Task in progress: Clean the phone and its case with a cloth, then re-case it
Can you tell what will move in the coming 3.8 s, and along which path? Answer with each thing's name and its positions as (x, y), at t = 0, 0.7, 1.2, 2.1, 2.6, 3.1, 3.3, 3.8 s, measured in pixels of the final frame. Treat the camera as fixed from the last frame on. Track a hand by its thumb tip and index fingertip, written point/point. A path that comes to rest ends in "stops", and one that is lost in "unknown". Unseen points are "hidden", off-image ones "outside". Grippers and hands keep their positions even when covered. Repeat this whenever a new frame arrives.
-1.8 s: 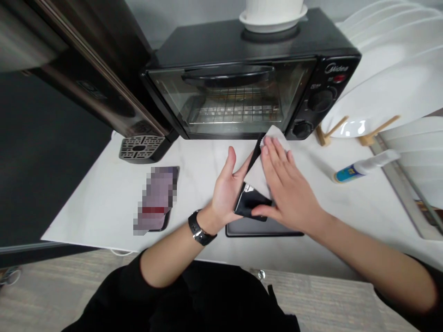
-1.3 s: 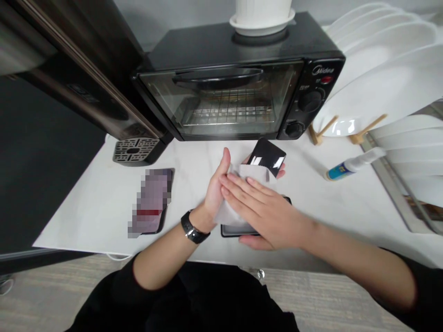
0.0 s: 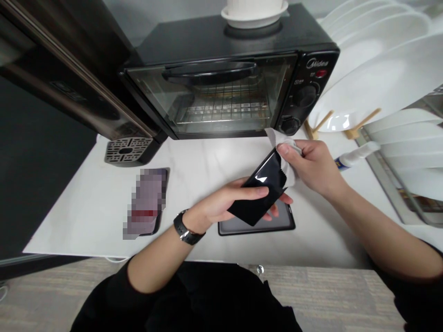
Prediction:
grey smartphone with black screen: (261, 185) (261, 188) (274, 197) (266, 184) (248, 152) (281, 155) (264, 156) (249, 161)
light grey cleaning cloth: (284, 155) (297, 142) (309, 159) (257, 154) (240, 184) (333, 147) (305, 146) (289, 168)
left hand: (271, 189)/(283, 189) (257, 161)/(293, 200) (275, 184)/(283, 196) (264, 172)/(274, 158) (234, 150)/(249, 144) (251, 156)/(255, 162) (250, 154)/(243, 152) (231, 149)/(222, 137)
right hand: (275, 151)/(281, 164) (289, 143)/(276, 146) (317, 138)/(284, 172) (259, 170)/(256, 133) (246, 194)/(233, 167) (316, 147)/(302, 150) (308, 128)/(310, 164) (289, 139)/(288, 170)

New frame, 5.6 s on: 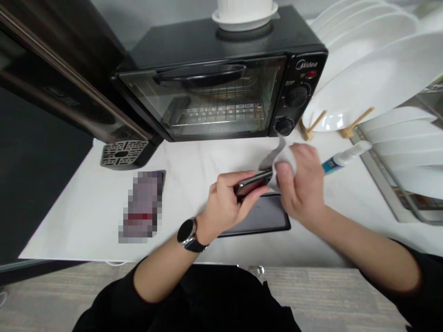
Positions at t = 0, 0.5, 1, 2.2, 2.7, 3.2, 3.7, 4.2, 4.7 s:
grey smartphone with black screen: (262, 180) (261, 184) (267, 181) (263, 196) (270, 194) (261, 184) (243, 172) (242, 178) (235, 176)
light grey cleaning cloth: (280, 161) (262, 202) (268, 226) (280, 216) (292, 208) (269, 213) (264, 194) (260, 190) (260, 190)
left hand: (263, 195)/(248, 177) (265, 196)/(259, 201) (260, 206)/(251, 212) (240, 211)/(228, 211) (256, 221)/(240, 232) (253, 221)/(226, 185) (237, 130)/(247, 131) (223, 135)/(248, 130) (201, 135)/(232, 131)
right hand: (281, 170)/(271, 180) (270, 193)/(242, 165) (272, 219)/(233, 183) (299, 187)/(276, 191) (307, 190)/(274, 185) (277, 194)/(270, 193) (250, 176)/(250, 188) (245, 182)/(255, 200) (243, 186)/(251, 206)

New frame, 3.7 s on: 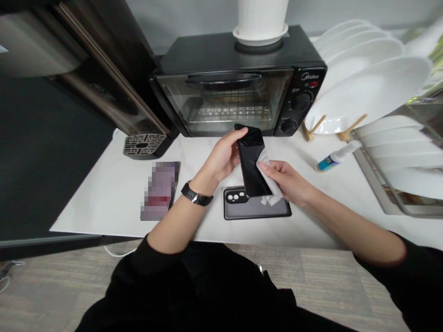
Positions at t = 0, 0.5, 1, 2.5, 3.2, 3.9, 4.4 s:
grey smartphone with black screen: (252, 161) (251, 165) (246, 163) (249, 167) (240, 161) stops
light grey cleaning cloth: (269, 180) (266, 177) (266, 176) (255, 187) (270, 189) (270, 179) (273, 159)
left hand: (248, 126)/(256, 128) (238, 129)/(260, 125) (221, 127)/(246, 125) (238, 122)/(268, 133) (210, 120)/(237, 114) (216, 121)/(239, 116) (217, 121)/(244, 118)
right hand: (259, 162)/(257, 176) (254, 169)/(261, 186) (252, 172)/(257, 191) (248, 181)/(249, 191) (258, 175)/(252, 182) (272, 165)/(263, 170) (281, 157)/(249, 152)

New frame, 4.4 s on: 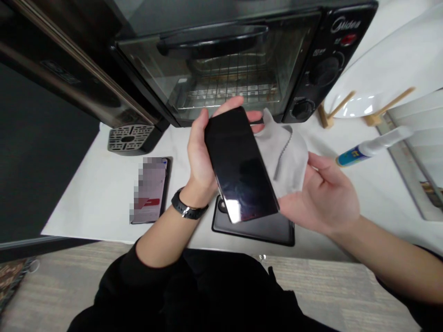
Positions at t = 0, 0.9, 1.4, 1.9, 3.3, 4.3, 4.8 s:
grey smartphone with black screen: (239, 163) (244, 168) (250, 176) (251, 172) (239, 152) (258, 146) (269, 190)
light grey cleaning cloth: (282, 157) (285, 164) (280, 171) (277, 167) (246, 177) (288, 156) (282, 163)
left hand: (207, 107)/(243, 101) (216, 106)/(257, 110) (229, 113)/(269, 121) (225, 113)/(265, 118) (217, 117)/(248, 113) (229, 111)/(265, 113) (242, 119)/(285, 124)
right hand: (293, 153)/(250, 148) (276, 162)/(266, 170) (270, 174)/(275, 190) (273, 190)/(258, 173) (248, 198)/(238, 184) (260, 181)/(247, 162) (268, 157)/(266, 185)

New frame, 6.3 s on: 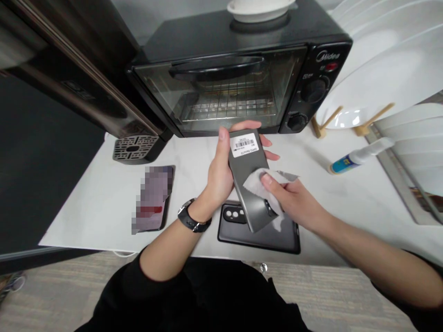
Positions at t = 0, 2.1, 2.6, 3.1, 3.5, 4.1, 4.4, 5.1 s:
grey smartphone with black screen: (251, 175) (239, 171) (236, 176) (241, 174) (239, 173) (246, 176) (257, 183) (225, 159)
light grey cleaning cloth: (267, 187) hidden (272, 210) (265, 209) (267, 207) (268, 193) (269, 192) (265, 199)
left hand: (220, 118)/(259, 124) (203, 115)/(248, 119) (203, 115)/(248, 113) (205, 112)/(254, 114) (203, 111)/(252, 112) (216, 126)/(263, 132) (228, 130)/(265, 137) (171, 133)/(205, 121)

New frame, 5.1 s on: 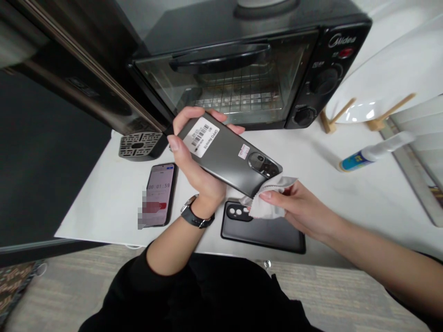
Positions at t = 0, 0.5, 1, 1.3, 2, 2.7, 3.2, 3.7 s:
grey smartphone with black screen: (227, 156) (255, 137) (294, 142) (307, 136) (257, 188) (233, 163) (225, 158) (226, 168)
light grey cleaning cloth: (269, 198) (281, 179) (325, 151) (315, 161) (268, 186) (259, 200) (259, 205) (271, 204)
left hand: (171, 129)/(206, 117) (219, 119)/(229, 86) (265, 146)/(259, 151) (278, 151)/(275, 146) (246, 124)/(279, 130) (205, 103)/(238, 120) (182, 102)/(223, 120) (165, 122)/(216, 139)
right hand: (259, 194)/(255, 195) (279, 164)/(281, 167) (326, 134)/(329, 132) (306, 146)/(308, 143) (259, 181)/(254, 196) (252, 207)/(243, 209) (254, 213)/(241, 209) (264, 213)/(248, 211)

